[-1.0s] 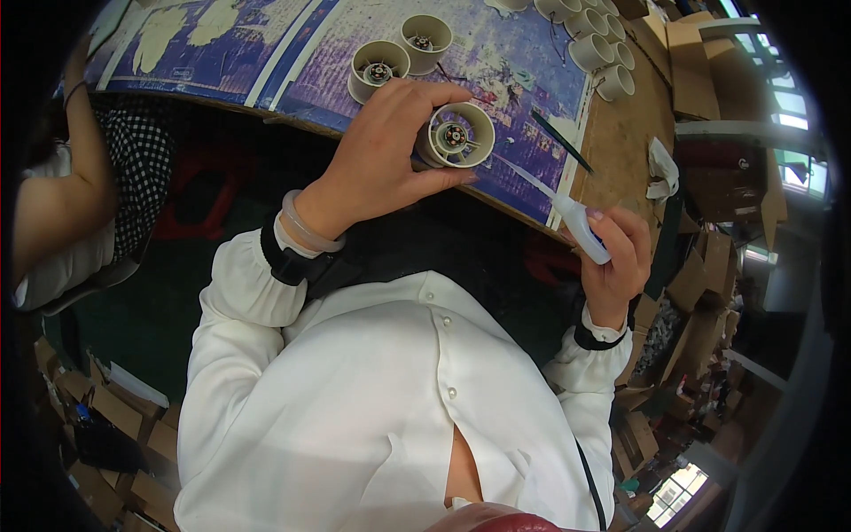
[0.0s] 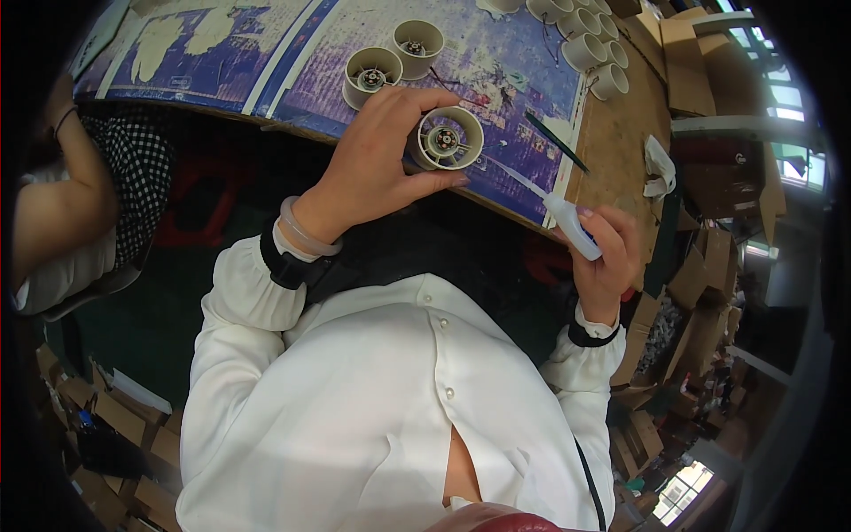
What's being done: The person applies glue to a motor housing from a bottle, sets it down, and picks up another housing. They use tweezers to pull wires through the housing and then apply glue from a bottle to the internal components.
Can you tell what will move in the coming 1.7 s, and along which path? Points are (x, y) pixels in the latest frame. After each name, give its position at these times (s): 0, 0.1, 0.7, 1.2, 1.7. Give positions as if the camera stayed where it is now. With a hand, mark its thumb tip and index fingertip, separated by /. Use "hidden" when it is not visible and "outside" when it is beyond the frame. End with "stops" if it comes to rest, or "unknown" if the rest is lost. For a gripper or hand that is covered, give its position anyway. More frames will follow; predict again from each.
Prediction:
white glue bottle with long nozzle: (569, 222) (571, 223) (587, 225) (584, 221) (590, 224)
right hand: (554, 226)/(580, 211) (555, 228)/(582, 214) (572, 229)/(594, 220) stops

